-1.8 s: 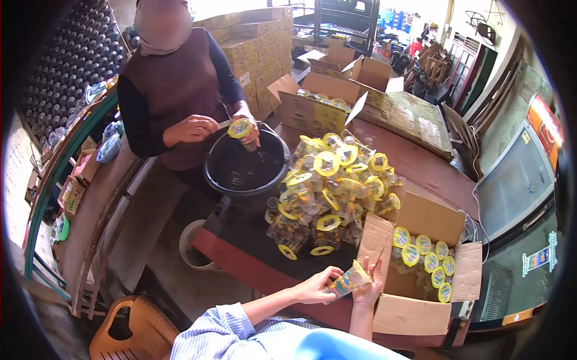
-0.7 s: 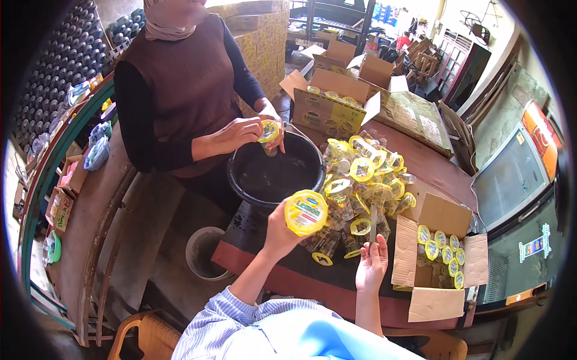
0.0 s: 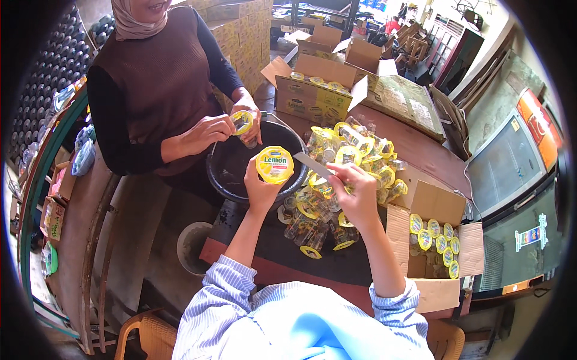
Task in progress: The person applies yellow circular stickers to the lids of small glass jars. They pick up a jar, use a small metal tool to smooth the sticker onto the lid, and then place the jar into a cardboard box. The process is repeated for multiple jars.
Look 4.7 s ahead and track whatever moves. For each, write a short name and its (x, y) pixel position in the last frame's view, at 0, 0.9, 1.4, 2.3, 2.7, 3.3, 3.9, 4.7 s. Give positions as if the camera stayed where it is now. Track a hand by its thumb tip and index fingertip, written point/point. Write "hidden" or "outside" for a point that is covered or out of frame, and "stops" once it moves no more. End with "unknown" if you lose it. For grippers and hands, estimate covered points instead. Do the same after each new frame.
plastic lemon drink cup with yellow lid: (274, 166) (271, 174) (270, 174) (270, 174) (272, 174) (273, 174) (257, 165) hidden
flat metal blade: (315, 166) (277, 164) (274, 164) (269, 161) (270, 163) (279, 177) (266, 152) (256, 157)
left hand: (291, 172)/(270, 155) (288, 175)/(262, 163) (287, 174)/(260, 164) (286, 174)/(259, 164) (288, 175)/(262, 164) (289, 176)/(261, 163) (274, 175)/(253, 152) unknown
right hand: (333, 179)/(331, 166) (292, 179)/(287, 167) (289, 179)/(284, 167) (285, 173)/(280, 164) (289, 174)/(281, 166) (296, 185)/(288, 180) (291, 156)/(279, 149) (281, 161)/(265, 155)

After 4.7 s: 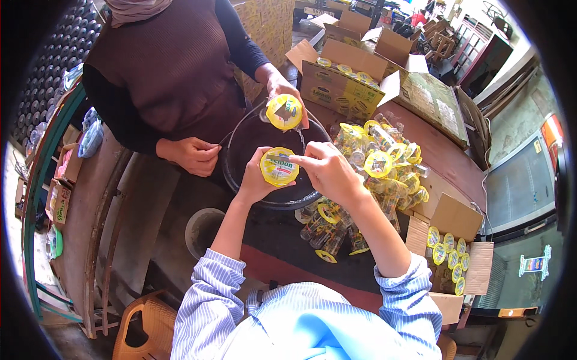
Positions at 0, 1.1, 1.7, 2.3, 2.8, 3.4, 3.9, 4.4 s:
plastic lemon drink cup with yellow lid: hidden (280, 169) (285, 168) (281, 154) (268, 166) (258, 149) (261, 147) (264, 135)
flat metal blade: (281, 159) (285, 162) (295, 170) (328, 172) (427, 261) (426, 267) stops
right hand: (309, 166)/(292, 159) (311, 176)/(300, 168) (316, 178)/(305, 171) (350, 184)/(342, 175) (425, 262)/(429, 252) (427, 270)/(430, 259) stops

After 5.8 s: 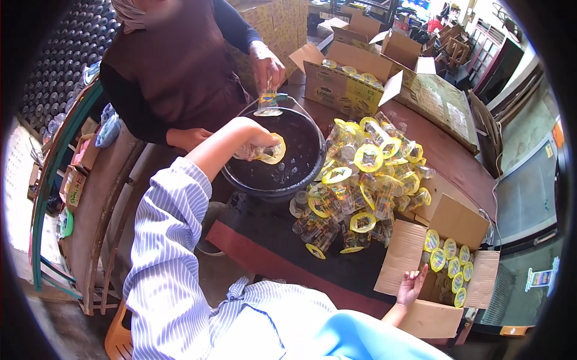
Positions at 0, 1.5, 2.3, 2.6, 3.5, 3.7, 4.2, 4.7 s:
plastic lemon drink cup with yellow lid: (261, 148) (263, 116) (268, 147) (258, 151) (240, 171) (235, 170) (245, 162) (247, 156)
flat metal blade: (422, 272) (422, 262) stops
left hand: (277, 149)/(257, 150) (272, 129)/(271, 128) (260, 158)/(259, 141) (257, 156)/(260, 136) (243, 177)/(245, 157) (239, 179)/(241, 156) stops

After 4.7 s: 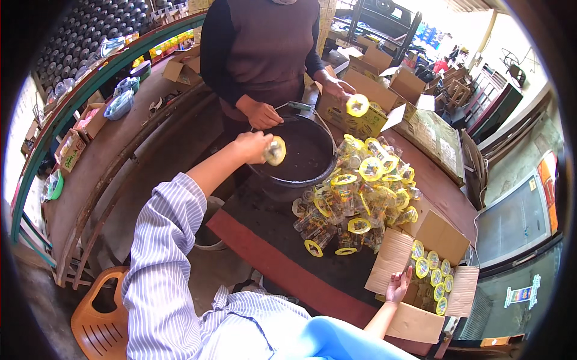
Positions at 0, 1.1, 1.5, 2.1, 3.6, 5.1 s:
plastic lemon drink cup with yellow lid: (270, 149) (294, 131) (349, 174) hidden hidden hidden
flat metal blade: (406, 267) (406, 268) (404, 267) (400, 264) (408, 271) (443, 314)
left hand: (258, 168)/(263, 148) (284, 121)/(298, 119) (356, 183)/(342, 167) (381, 199)/(376, 182) (267, 263)/(267, 249) (425, 309)/(439, 302)
right hand: (405, 274)/(411, 265) (404, 273)/(410, 265) (402, 274)/(408, 266) (398, 276)/(405, 267) (409, 275)/(414, 269) (435, 324)/(439, 318)

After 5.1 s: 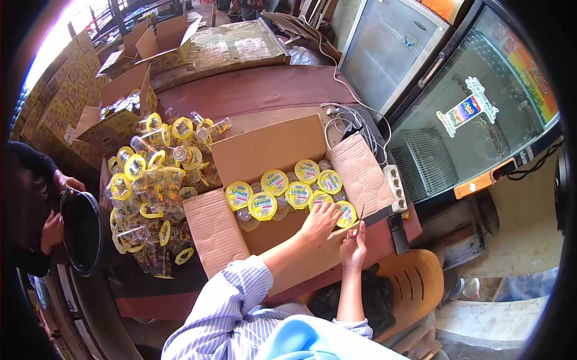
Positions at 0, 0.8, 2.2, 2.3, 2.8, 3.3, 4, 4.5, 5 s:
flat metal blade: (362, 214) (357, 222) (307, 223) (285, 223) hidden hidden hidden hidden hidden
plastic lemon drink cup with yellow lid: (344, 214) (346, 216) (151, 311) (140, 323) (129, 349) (129, 345) stops
left hand: (328, 230)/(339, 211) (342, 226)/(354, 206) (184, 308)/(133, 286) (169, 317)/(122, 303) (149, 338)/(117, 336) (149, 334)/(117, 333) (150, 331)/(117, 332) unknown
right hand: (360, 233)/(362, 221) (359, 234)/(361, 222) (310, 231)/(310, 214) (288, 230)/(286, 212) (223, 225)/(217, 211) (216, 222)/(210, 209) (215, 218)/(208, 203) (209, 219)/(202, 206) (207, 221)/(201, 206)

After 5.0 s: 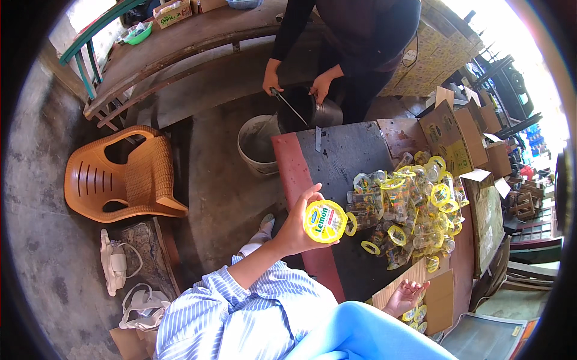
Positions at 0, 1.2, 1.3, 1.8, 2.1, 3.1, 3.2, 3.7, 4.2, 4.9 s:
flat metal blade: hidden (413, 234) (412, 228) (375, 200) (372, 193) (414, 228) (416, 229) (426, 239) (438, 243) (443, 214)
plastic lemon drink cup with yellow lid: (325, 221) (327, 208) (327, 207) (342, 216) (344, 211) (378, 208) (381, 207) (371, 207) (392, 160) (400, 116)
left hand: (335, 245)/(320, 187) (339, 231)/(321, 172) (339, 227)/(319, 168) (350, 238)/(332, 176) (351, 235)/(338, 177) (375, 229)/(387, 190) (382, 228)/(387, 188) (374, 230)/(377, 190) (388, 180)/(392, 139) (402, 138)/(397, 90)
right hand: (423, 289)/(429, 281) (412, 256)/(419, 247) (410, 247)/(417, 238) (376, 227)/(383, 209) (372, 220)/(378, 203) (408, 250)/(420, 244) (412, 252)/(424, 245) (417, 258)/(427, 253) (427, 261)/(437, 257) (435, 232)/(442, 229)

